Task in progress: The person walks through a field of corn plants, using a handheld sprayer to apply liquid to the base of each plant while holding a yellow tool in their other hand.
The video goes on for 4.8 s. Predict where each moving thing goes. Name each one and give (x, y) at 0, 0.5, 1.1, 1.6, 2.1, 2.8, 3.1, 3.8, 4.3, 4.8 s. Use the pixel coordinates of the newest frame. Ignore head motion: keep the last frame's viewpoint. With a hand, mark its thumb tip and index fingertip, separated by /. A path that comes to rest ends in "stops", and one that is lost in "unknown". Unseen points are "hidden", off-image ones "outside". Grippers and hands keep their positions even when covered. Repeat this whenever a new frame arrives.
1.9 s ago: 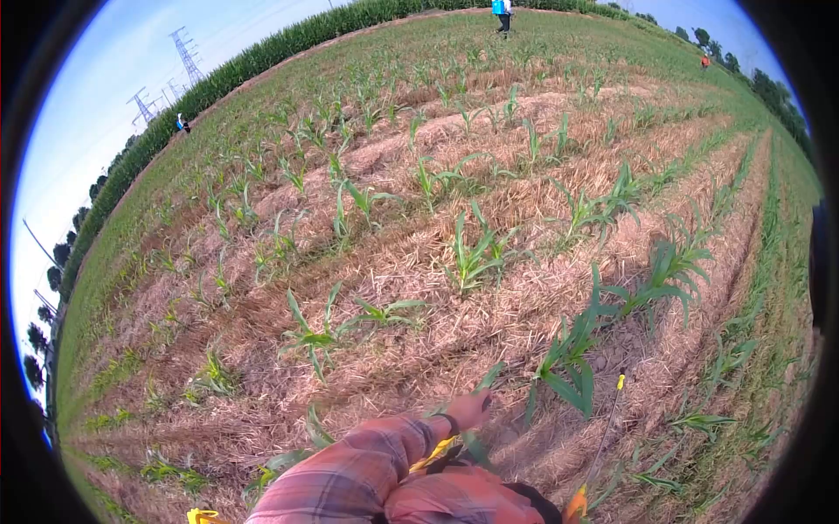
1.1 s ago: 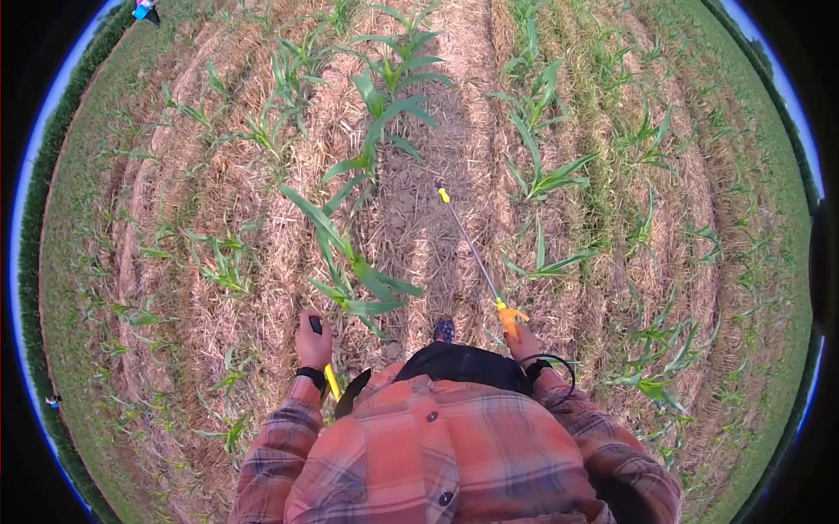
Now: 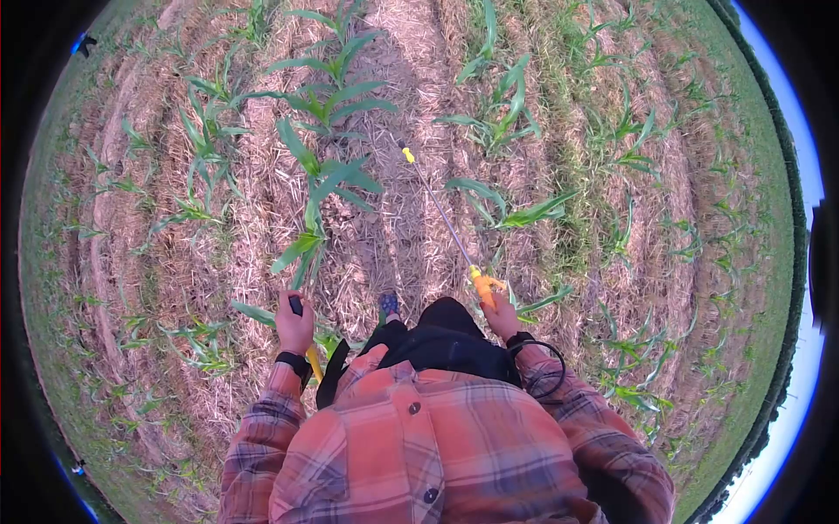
spray wand with orange handle and yellow nozzle: (458, 241) (455, 176) (553, 132) (480, 79) (408, 38) (520, 15) (515, 10) outside outside outside
yellow pump lever with black grip: (311, 354) (328, 270) (330, 172) (318, 117) (292, 35) outside outside outside outside outside
left hand: (305, 304)/(296, 297) (317, 214)/(310, 207) (319, 121)/(307, 113) (320, 84)/(313, 80) (289, 20)/(282, 17) outside outside outside outside outside
right hand: (484, 304)/(491, 299) (498, 231)/(501, 226) (556, 183)/(559, 190) (502, 121)/(508, 126) (455, 64)/(458, 67) (526, 38)/(530, 45) (518, 30)/(521, 35) outside outside outside

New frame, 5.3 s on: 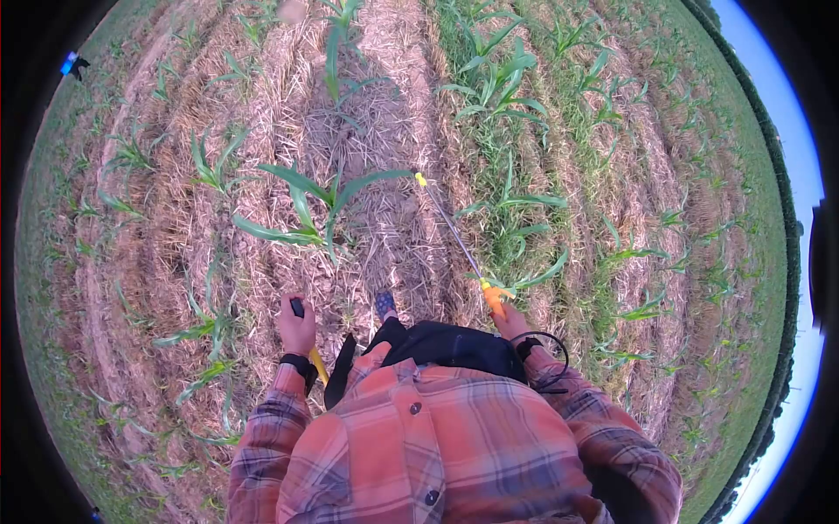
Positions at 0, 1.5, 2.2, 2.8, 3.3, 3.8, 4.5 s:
spray wand with orange handle and yellow nozzle: (465, 253) (482, 101) (407, 49) (486, 24) outside outside outside
yellow pump lever with black grip: (315, 356) (322, 103) (303, 60) (356, 2) outside outside outside
left hand: (307, 304)/(300, 298) (335, 75)/(322, 71) (306, 43)/(301, 37) outside outside outside outside
right hand: (491, 313)/(498, 308) (493, 138)/(501, 142) (438, 76)/(443, 78) (493, 44)/(498, 50) (456, 11)/(461, 15) outside outside

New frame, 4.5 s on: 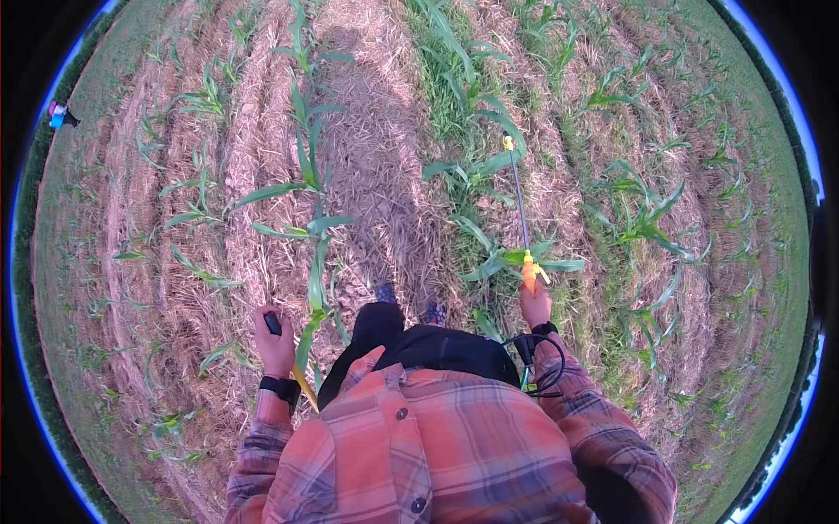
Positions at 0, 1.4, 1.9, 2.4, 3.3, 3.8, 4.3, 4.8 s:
spray wand with orange handle and yellow nozzle: (522, 223) (442, 70) (449, 35) (352, 15) outside outside outside outside
yellow pump lever with black grip: (296, 372) (271, 129) (277, 70) (264, 37) outside outside outside outside
left hand: (286, 320)/(278, 314) (274, 100)/(269, 95) (281, 54)/(276, 51) (270, 26)/(266, 24) outside outside outside outside
right hand: (523, 285)/(529, 286) (457, 109)/(466, 112) (457, 64)/(465, 69) (379, 22)/(387, 25) outside outside outside outside

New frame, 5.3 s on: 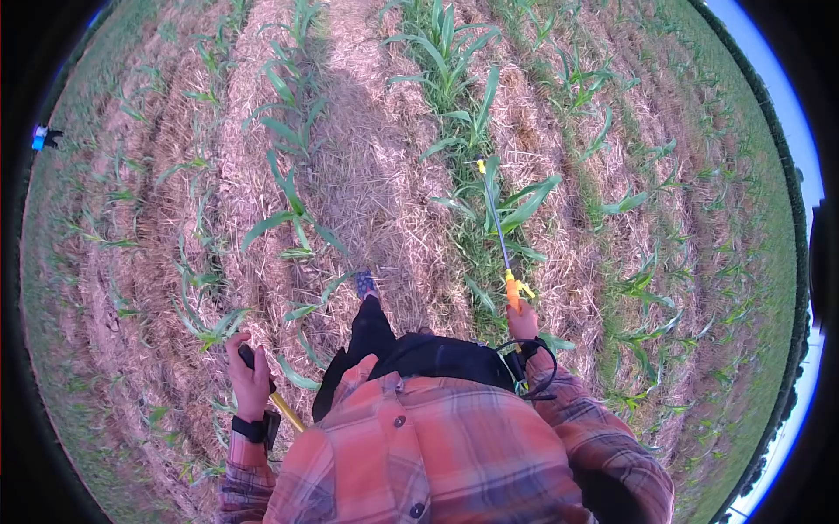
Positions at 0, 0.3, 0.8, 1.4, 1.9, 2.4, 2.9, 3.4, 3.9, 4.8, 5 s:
spray wand with orange handle and yellow nozzle: (501, 242) (422, 198) (352, 160) (455, 79) (431, 70) (346, 36) (350, 9) outside outside outside outside
yellow pump lever with black grip: (275, 398) (269, 308) (197, 243) (285, 130) (264, 68) (259, 63) (269, 23) outside outside outside outside
left hand: (262, 350)/(251, 338) (265, 262)/(256, 256) (199, 209)/(189, 201) (288, 103)/(283, 96) (266, 51)/(261, 49) (263, 51)/(258, 50) (270, 15)/(266, 14) outside outside outside outside
right hand: (509, 306)/(513, 304) (452, 259)/(459, 257) (399, 200)/(404, 197) (467, 118)/(472, 121) (450, 99)/(456, 102) (374, 45)/(379, 47) (372, 17)/(377, 20) (419, 6)/(422, 9) outside outside outside

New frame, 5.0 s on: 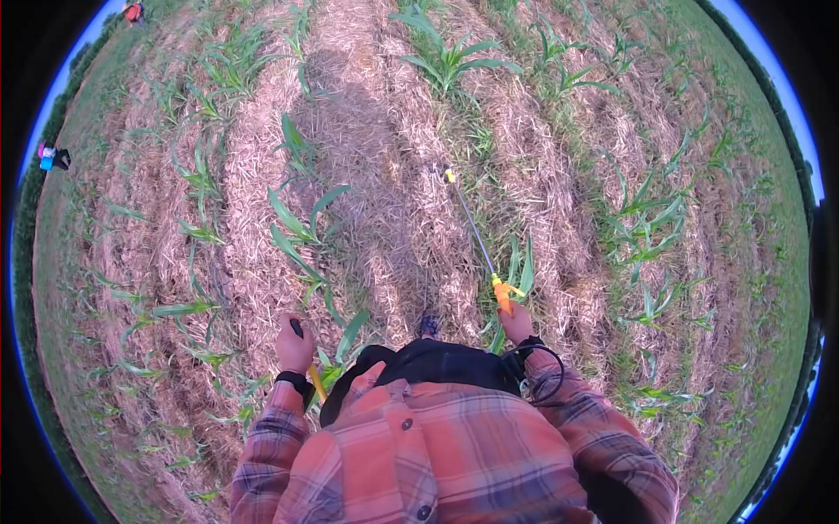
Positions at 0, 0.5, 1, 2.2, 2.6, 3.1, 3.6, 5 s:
spray wand with orange handle and yellow nozzle: (482, 249) (518, 210) (360, 142) (446, 55) (422, 44) (336, 28) (337, 9) outside
yellow pump lever with black grip: (312, 372) (260, 304) (254, 235) (240, 47) (270, 53) (259, 43) (263, 12) outside
left hand: (306, 326)/(296, 320) (251, 258)/(241, 243) (255, 199)/(248, 194) (238, 39)/(232, 36) (275, 41)/(272, 38) (265, 34)/(263, 33) (264, 7)/(262, 5) outside
right hand: (499, 311)/(504, 306) (517, 265)/(521, 270) (393, 182)/(400, 179) (449, 81)/(454, 85) (426, 65)/(432, 68) (358, 33)/(365, 34) (357, 13)/(360, 14) outside

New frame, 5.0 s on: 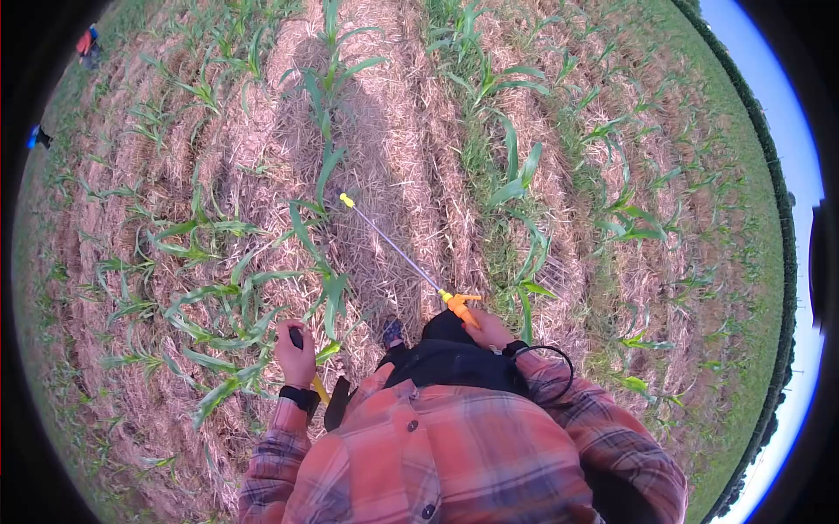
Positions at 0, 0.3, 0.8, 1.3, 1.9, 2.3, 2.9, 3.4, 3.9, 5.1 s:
spray wand with orange handle and yellow nozzle: (414, 266) (388, 257) (488, 158) (520, 137) (389, 58) (378, 49) (465, 26) (435, 12) outside outside
yellow pump lever with black grip: (316, 381) (281, 375) (342, 215) (331, 133) (294, 79) (293, 53) outside outside outside outside
left hand: (306, 332)/(298, 328) (259, 323)/(249, 319) (337, 171)/(331, 164) (328, 102)/(318, 97) (297, 61)/(291, 57) (291, 39)/(287, 36) outside outside outside outside
right hand: (466, 322)/(471, 316) (452, 302)/(447, 293) (507, 207)/(512, 205) (524, 176)/(528, 181) (424, 81)/(428, 82) (413, 68)/(416, 70) (471, 44)/(476, 48) (443, 23)/(449, 27) outside outside

